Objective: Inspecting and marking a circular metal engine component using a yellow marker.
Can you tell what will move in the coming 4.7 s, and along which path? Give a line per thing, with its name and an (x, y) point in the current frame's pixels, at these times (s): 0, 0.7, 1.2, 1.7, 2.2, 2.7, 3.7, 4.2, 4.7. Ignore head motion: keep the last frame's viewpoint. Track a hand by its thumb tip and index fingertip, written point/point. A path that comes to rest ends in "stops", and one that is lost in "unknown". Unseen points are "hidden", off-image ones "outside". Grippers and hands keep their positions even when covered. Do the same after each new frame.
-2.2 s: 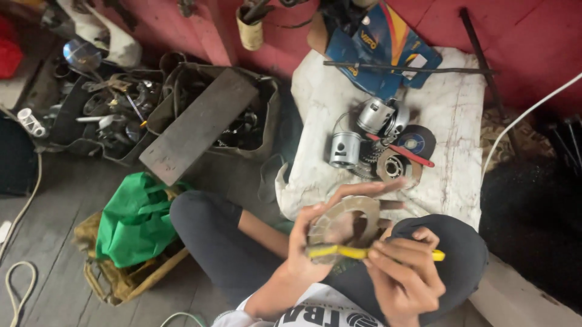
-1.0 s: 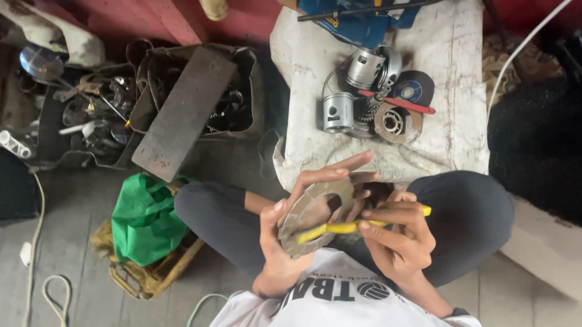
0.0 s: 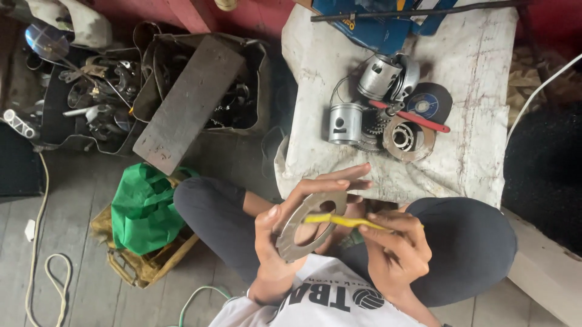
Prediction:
metal clutch plate ring: (311, 225) (320, 223) (311, 244) (304, 251) (297, 250) (293, 242) stops
yellow-handled brush: (358, 223) (354, 232) (368, 227) (354, 233) (340, 244) (356, 217) (353, 218) (343, 223) (335, 233)
left hand: (277, 203)/(345, 192) (294, 200)/(357, 187) (287, 217)/(350, 202) (280, 224)/(343, 208) (270, 225)/(330, 208) (272, 223)/(327, 198) (272, 219)/(326, 194) stops
right hand: (365, 222)/(366, 230) (359, 228)/(359, 236) (367, 231)/(366, 241) (360, 235)/(361, 245) (344, 242)/(345, 252) (359, 222)/(361, 232) (356, 220)/(359, 233) (350, 223)/(353, 232) (343, 229)/(345, 241)

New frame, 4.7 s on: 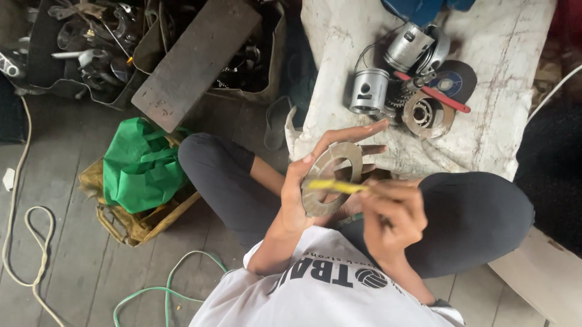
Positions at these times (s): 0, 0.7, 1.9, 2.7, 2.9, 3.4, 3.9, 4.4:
metal clutch plate ring: (332, 179) (330, 180) (329, 180) (331, 192) (336, 190) (337, 191) (335, 193) (325, 234)
yellow-handled brush: (359, 189) (363, 185) (359, 186) (372, 188) (367, 195) (363, 193) (378, 183) (351, 228)
left hand: (312, 153)/(371, 134) (310, 154)/(371, 134) (303, 155)/(367, 130) (310, 164)/(378, 143) (315, 160)/(385, 143) (314, 164)/(380, 148) (312, 168)/(376, 149) (291, 209)/(363, 187)
right hand: (368, 186)/(369, 197) (372, 184)/(373, 194) (369, 186)/(371, 194) (382, 188)/(380, 197) (371, 194)/(374, 203) (375, 189)/(375, 202) (380, 188)/(381, 198) (354, 227)/(352, 233)

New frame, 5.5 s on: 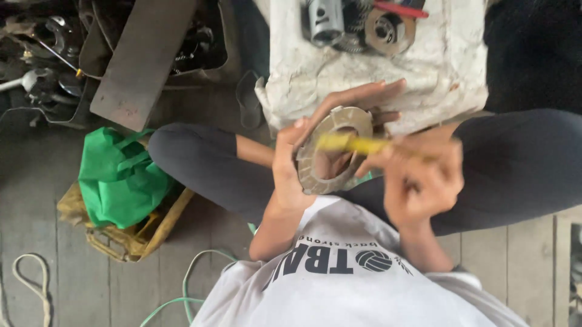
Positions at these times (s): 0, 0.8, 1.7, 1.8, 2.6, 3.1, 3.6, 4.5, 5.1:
metal clutch plate ring: (334, 150) (386, 55) (364, 7) (354, 9) outside outside (320, 4) outside outside
yellow-handled brush: (382, 147) (395, 122) (394, 68) (372, 74) (342, 42) (338, 44) (341, 55) stops
left hand: (302, 119)/(379, 90) (368, 16)/(436, 3) outside outside outside outside outside outside outside
right hand: (385, 147)/(386, 161) (398, 123)/(398, 125) (396, 74)/(396, 74) (375, 78)/(376, 77) (346, 48)/(347, 45) (339, 53)/(339, 44) (343, 62)/(341, 57) (346, 60)/(346, 55) (344, 59)/(347, 53)

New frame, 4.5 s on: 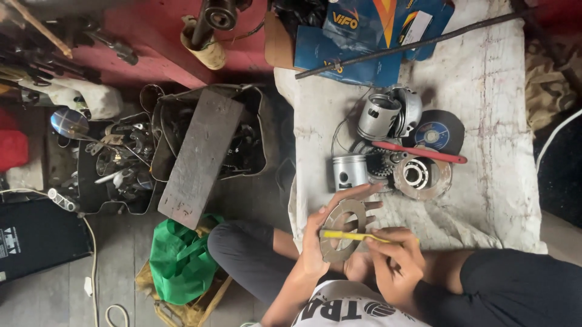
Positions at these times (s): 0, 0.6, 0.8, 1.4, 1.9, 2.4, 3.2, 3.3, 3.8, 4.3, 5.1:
metal clutch plate ring: (343, 231) (342, 226) (341, 225) (332, 249) (330, 271) (334, 288) (325, 276) (328, 271) (334, 276) (335, 293) (344, 291)
yellow-handled brush: (367, 237) (368, 236) (368, 233) (363, 245) (351, 269) (347, 280) (353, 252) (351, 256) (362, 260) (356, 280) (367, 267)
left hand: (324, 204)/(370, 189) (325, 200)/(372, 186) (322, 201)/(368, 187) (310, 229)/(354, 206) (306, 249)/(355, 227) (311, 266)/(362, 239) (305, 261)/(350, 228) (306, 260)/(354, 227) (316, 266)/(364, 232) (317, 283)/(368, 245) (328, 280)/(379, 242)
right hand: (371, 241)/(369, 242) (368, 241)/(370, 241) (372, 239)/(371, 238) (363, 255)/(362, 254) (354, 274)/(355, 277) (354, 281)/(354, 284) (359, 259)/(358, 262) (357, 263)/(362, 269) (365, 265)/(366, 274) (358, 280)/(357, 291) (372, 271)/(372, 265)

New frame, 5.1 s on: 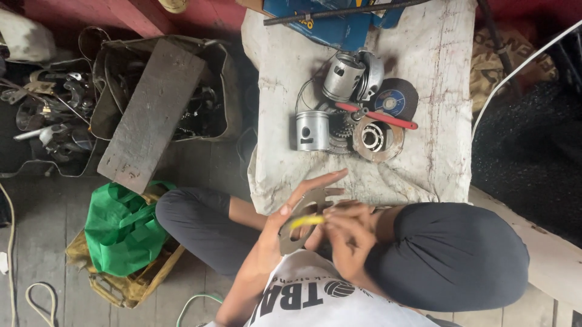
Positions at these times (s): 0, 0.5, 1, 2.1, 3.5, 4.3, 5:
yellow-handled brush: (324, 219) (316, 225) (317, 224) (315, 231) (320, 222) (333, 211) (329, 215)
left hand: (287, 204)/(338, 179) (287, 200)/(335, 175) (291, 201)/(339, 178) (289, 206)/(338, 180) (287, 201)/(334, 173) (299, 196)/(343, 171) (297, 193)/(341, 169)
right hand: (328, 223)/(329, 217) (323, 223)/(322, 220) (326, 222)/(325, 219) (324, 228)/(324, 229) (327, 222)/(329, 219) (336, 217)/(337, 214) (332, 217)/(334, 215)

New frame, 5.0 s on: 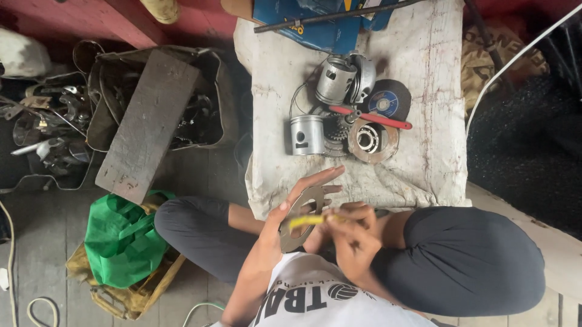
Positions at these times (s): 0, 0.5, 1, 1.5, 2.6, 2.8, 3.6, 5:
metal clutch plate ring: (302, 219) (300, 227) (304, 236) (304, 248) outside outside (278, 274) (288, 255)
yellow-handled brush: (325, 219) (325, 218) (317, 238) (331, 221) outside outside (374, 239) (363, 222)
left hand: (288, 199)/(333, 173) (289, 211)/(334, 178) (289, 220)/(340, 188) (289, 233)/(340, 199) outside outside (235, 242)/(296, 230) (245, 212)/(311, 176)
right hand: (327, 220)/(330, 218) (330, 224)/(330, 220) (326, 236)/(325, 236) (339, 227)/(337, 225) outside outside (358, 239)/(365, 248) (338, 229)/(345, 218)

